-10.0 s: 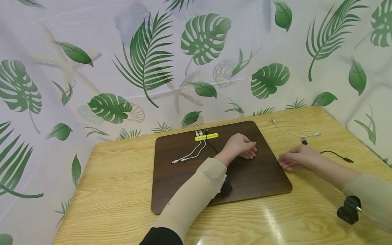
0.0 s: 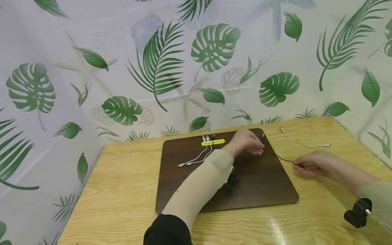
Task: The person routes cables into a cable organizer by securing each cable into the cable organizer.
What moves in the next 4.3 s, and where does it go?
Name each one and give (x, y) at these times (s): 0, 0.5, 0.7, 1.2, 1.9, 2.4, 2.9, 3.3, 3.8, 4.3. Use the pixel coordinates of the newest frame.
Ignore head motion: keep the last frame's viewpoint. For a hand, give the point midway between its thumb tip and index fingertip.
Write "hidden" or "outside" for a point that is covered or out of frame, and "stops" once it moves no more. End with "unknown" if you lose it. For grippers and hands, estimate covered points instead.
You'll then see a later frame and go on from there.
black USB cable: (279, 157) (273, 155) (271, 155) (262, 152) (254, 152) (247, 150) (238, 149) (234, 149) (229, 150) (228, 150)
left hand: (263, 145) (259, 144) (256, 143) (249, 141) (242, 140) (236, 138) (228, 138) (224, 138) (220, 139) (220, 140)
right hand: (290, 160) (286, 159) (283, 158) (274, 156) (265, 156) (258, 154) (249, 153) (245, 153) (240, 153) (240, 153)

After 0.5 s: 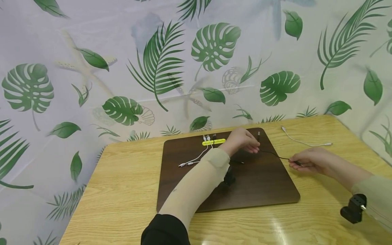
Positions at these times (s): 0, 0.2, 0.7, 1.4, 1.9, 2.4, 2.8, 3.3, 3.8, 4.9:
black USB cable: (274, 154) (272, 154) (263, 151) (255, 152) (248, 150) (239, 148) (235, 149) (230, 150) stops
left hand: (260, 143) (257, 142) (250, 140) (243, 139) (237, 138) (229, 137) (225, 138) (221, 138) stops
right hand: (287, 158) (284, 157) (275, 155) (266, 155) (259, 153) (250, 153) (246, 152) stops

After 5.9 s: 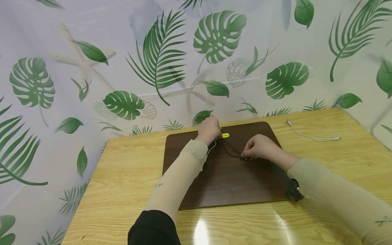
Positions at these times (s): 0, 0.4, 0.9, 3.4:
left hand: (224, 133) (225, 133) (236, 132) (280, 139)
right hand: (246, 154) (248, 152) (257, 148) unknown

